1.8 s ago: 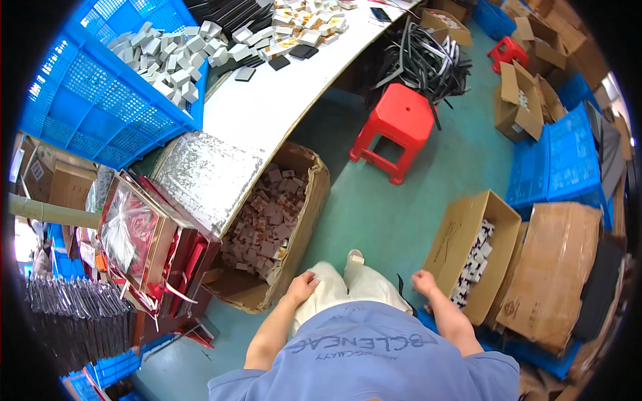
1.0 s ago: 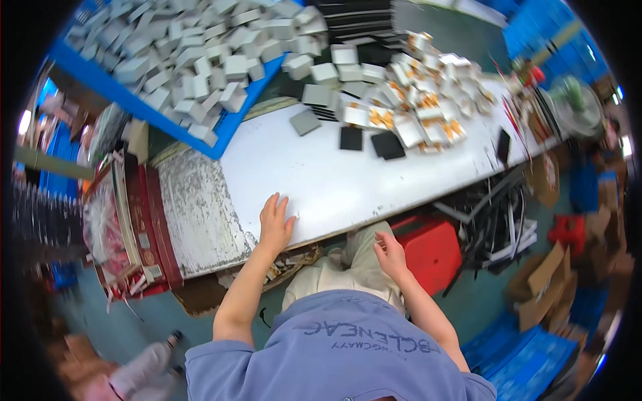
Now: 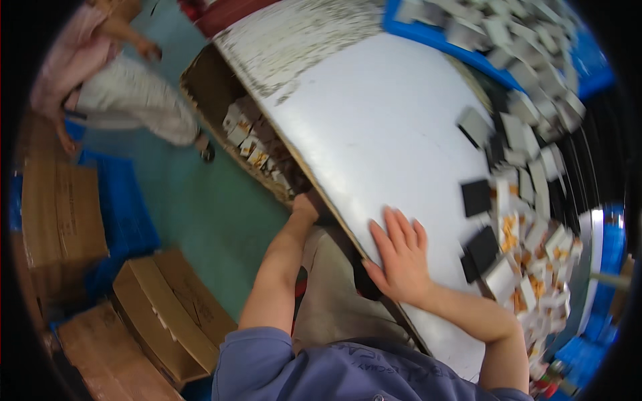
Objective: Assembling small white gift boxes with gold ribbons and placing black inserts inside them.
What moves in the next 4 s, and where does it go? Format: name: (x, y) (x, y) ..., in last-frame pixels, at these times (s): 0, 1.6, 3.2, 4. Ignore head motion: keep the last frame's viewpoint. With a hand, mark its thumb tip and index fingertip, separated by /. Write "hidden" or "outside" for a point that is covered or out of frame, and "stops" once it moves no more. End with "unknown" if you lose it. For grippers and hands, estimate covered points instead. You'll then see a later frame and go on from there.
large open cardboard carton: (251, 135) hidden (264, 182) (264, 182)
blue plastic crate of box bases: (492, 40) outside hidden hidden
stack of black and grey foam sheets: hidden (618, 140) (573, 192) (558, 189)
white box base: hidden hidden (506, 231) (403, 196)
left hand: (319, 202)/(318, 201) outside unknown

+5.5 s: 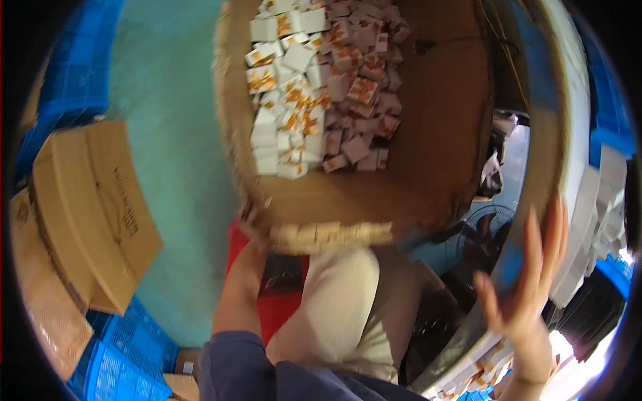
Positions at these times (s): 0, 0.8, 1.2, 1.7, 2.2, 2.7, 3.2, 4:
large open cardboard carton: (351, 120) (341, 63) stops
white box base: hidden hidden hidden (218, 233) (470, 339) (472, 345) (456, 340) (455, 357)
grey and black foam insert: hidden hidden hidden hidden (546, 320) (480, 369) (463, 347) hidden
white lid with gold bow: hidden hidden hidden hidden hidden (508, 363) (511, 361) (484, 369)
left hand: (253, 196)/(251, 190) (297, 178)/(294, 174) (322, 230)/(319, 226) (230, 241)/(222, 227) (436, 372)/(451, 368) (447, 359)/(502, 340) (433, 359)/(464, 356) (443, 364)/(505, 352)
right hand: (483, 270)/(529, 209) (486, 329)/(482, 309) (480, 353)/(492, 321) (458, 271)/(495, 214) (536, 326)/(554, 324) (481, 373)/(493, 359) (491, 358)/(502, 362) (482, 351)/(494, 344)

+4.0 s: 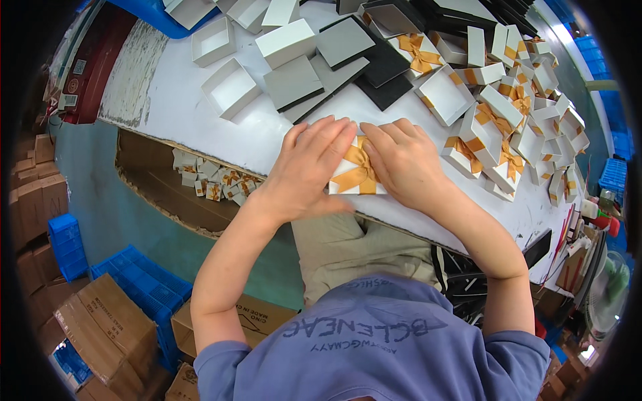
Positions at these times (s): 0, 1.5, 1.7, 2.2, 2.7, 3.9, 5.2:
white box base: (232, 88) (328, 181) (333, 180) (346, 207) (348, 208) hidden hidden
grey and black foam insert: (294, 82) (328, 181) (333, 182) hidden hidden hidden hidden
white lid with gold bow: (444, 95) (437, 84) (407, 123) (353, 180) (348, 195) hidden hidden
white box base: (286, 43) (286, 43) (286, 43) (286, 43) (286, 43) (360, 168) hidden
grey and black foam insert: hidden (321, 120) (321, 120) (321, 120) (321, 120) (362, 167) hidden
grey and black foam insert: hidden (343, 76) (343, 76) (343, 76) (343, 76) (343, 76) (366, 86)
left hand: (347, 203)/(357, 129) (313, 212)/(324, 182) (331, 220)/(339, 185) (347, 222)/(325, 156) (337, 214)/(343, 162) (354, 210)/(361, 155) (280, 32)/(245, 18)
right hand: (368, 151)/(369, 134) (428, 125)/(428, 107) (435, 110)/(426, 95) (357, 157)/(350, 143) (358, 170)/(349, 150) (400, 190)/(399, 175) (370, 109)/(375, 79)

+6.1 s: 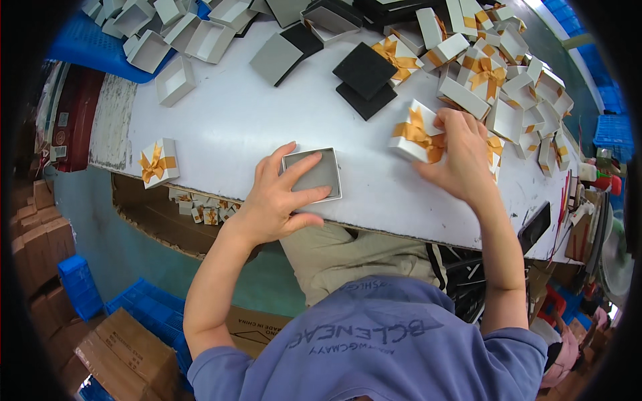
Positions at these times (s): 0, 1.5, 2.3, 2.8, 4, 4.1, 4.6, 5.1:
white box base: (312, 176) (221, 188) (221, 188) hidden hidden hidden hidden hidden
white lid with gold bow: (419, 133) (207, 178) (207, 178) hidden hidden hidden hidden hidden
white box base: (176, 80) (318, 169) (329, 177) (213, 145) hidden hidden hidden hidden
grey and black foam insert: (364, 70) (328, 158) hidden hidden hidden hidden hidden hidden
white lid with gold bow: (396, 58) (396, 58) (331, 161) (203, 144) hidden hidden hidden hidden
white box base: (210, 42) (210, 42) (210, 42) (210, 42) (321, 155) (329, 161) (299, 171) (239, 168)
grey and black foam insert: (366, 99) (366, 99) (366, 99) (344, 87) (321, 156) (329, 166) hidden hidden
white lid with gold bow: (463, 97) (463, 97) (463, 97) (463, 97) (398, 100) (340, 129) (297, 158) (231, 158)
grey and black foam insert: (276, 59) (276, 59) (276, 59) (276, 59) (276, 59) (276, 59) (276, 59) (296, 63)
left hand: (311, 212)/(328, 179) (330, 179)/(296, 121) (332, 188)/(323, 125) (214, 166)/(193, 126) (316, 193)/(329, 146) (329, 188)/(313, 122) (287, 194)/(282, 127) (232, 42)/(224, 40)
right hand: (427, 160)/(438, 126) (343, 193)/(326, 178) (343, 185)/(326, 146) (371, 94)/(336, 59) (406, 111)/(407, 80) (351, 113)/(346, 109) (327, 118)/(312, 87) (322, 85)/(306, 63)

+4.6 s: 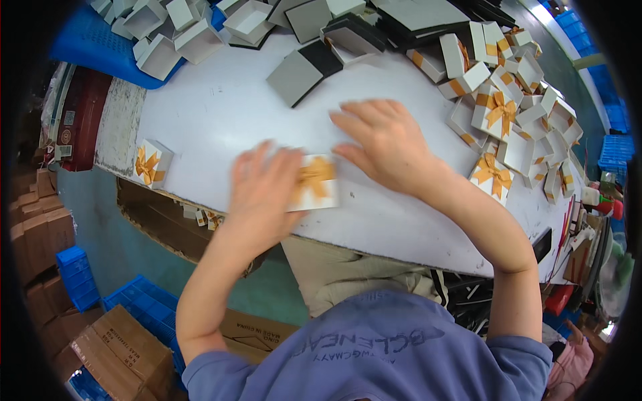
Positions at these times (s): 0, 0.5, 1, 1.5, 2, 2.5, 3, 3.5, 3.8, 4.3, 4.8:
white box base: (315, 195) (253, 188) (197, 183) (197, 183) (197, 183) hidden hidden hidden hidden hidden hidden
white lid with gold bow: (313, 181) (246, 178) (184, 176) (184, 176) (184, 176) (184, 176) hidden hidden hidden hidden hidden
white box base: (248, 21) (249, 32) (322, 186) (315, 176) (333, 189) (196, 157) stops
grey and black foam insert: (295, 77) (320, 84) (328, 186) (315, 176) hidden hidden hidden hidden hidden hidden hidden
white lid with gold bow: hidden hidden (428, 62) (359, 98) (330, 175) (184, 148) stops
white box base: (159, 57) (159, 57) (159, 57) (159, 57) (159, 57) (151, 63) (341, 186) (324, 174) (359, 195) (351, 197) (297, 167)
grey and black foam insert: hidden hidden (344, 98) (344, 98) (344, 98) (352, 139) (347, 182) (321, 176) hidden hidden hidden
white lid with gold bow: hidden hidden hidden hidden (468, 80) (468, 80) (468, 80) (452, 87) (356, 169) (352, 176) (296, 153)
grey and black foam insert: hidden hidden hidden hidden (420, 99) (420, 99) (420, 99) (420, 99) (420, 99) (420, 99) (370, 113)
left hand: (300, 215)/(300, 149) (249, 52)/(241, 49) (326, 209)/(325, 164) (316, 205)/(308, 157) (321, 200)/(323, 141) (167, 86)/(142, 67) (346, 214)/(336, 154) (317, 211)/(332, 185) (351, 209)/(330, 129) (338, 204)/(338, 127) (293, 183)/(277, 125)
right hand: (347, 145)/(334, 112) (343, 109)/(328, 85) (336, 184)/(332, 174) (378, 77)/(372, 70) (343, 161)/(338, 136) (368, 164)/(352, 143) (364, 222)/(348, 211) (472, 100)/(465, 78) (369, 152)/(374, 143) (362, 208)/(352, 145) (356, 137)/(353, 85)

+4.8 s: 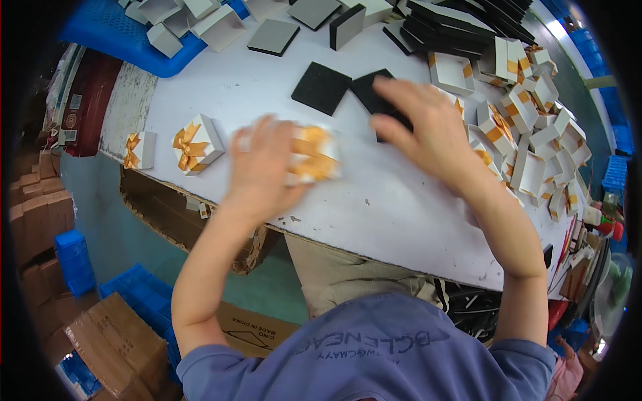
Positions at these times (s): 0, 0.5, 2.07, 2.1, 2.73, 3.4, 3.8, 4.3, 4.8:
white box base: (313, 170) hidden (212, 132) (212, 132) hidden hidden hidden hidden hidden
white lid with gold bow: (311, 155) hidden (199, 124) (199, 124) hidden hidden hidden hidden hidden
white box base: (219, 27) (206, 24) (363, 199) (363, 198) hidden hidden hidden hidden hidden
grey and black foam insert: (391, 122) (371, 158) hidden hidden hidden hidden hidden hidden hidden
white lid with gold bow: (451, 105) (451, 105) (365, 184) (366, 183) hidden hidden hidden hidden hidden
white box base: hidden hidden (203, 13) (203, 13) (203, 13) (362, 186) (340, 174) (363, 199) (205, 159)
grey and black foam insert: (321, 88) (321, 88) (321, 88) (321, 88) (317, 116) (371, 182) (344, 175) hidden hidden
white lid with gold bow: (473, 171) (473, 171) (473, 171) (473, 171) (473, 171) (473, 171) (467, 170) (367, 184) (194, 151)
left hand: (305, 185)/(293, 126) (227, 56)/(199, 30) (353, 209)/(364, 147) (353, 208)/(364, 147) (214, 40)/(196, 4) (362, 212)/(364, 152) (330, 210)/(362, 181) (357, 201)/(381, 146) (186, 93)/(174, 58)
right hand: (373, 144)/(374, 92) (385, 185)/(364, 166) (377, 213)/(363, 171) (376, 212)/(363, 170) (328, 126)/(308, 95) (380, 218)/(372, 208) (450, 185)/(480, 147) (367, 208)/(370, 167) (391, 92)/(393, 60)

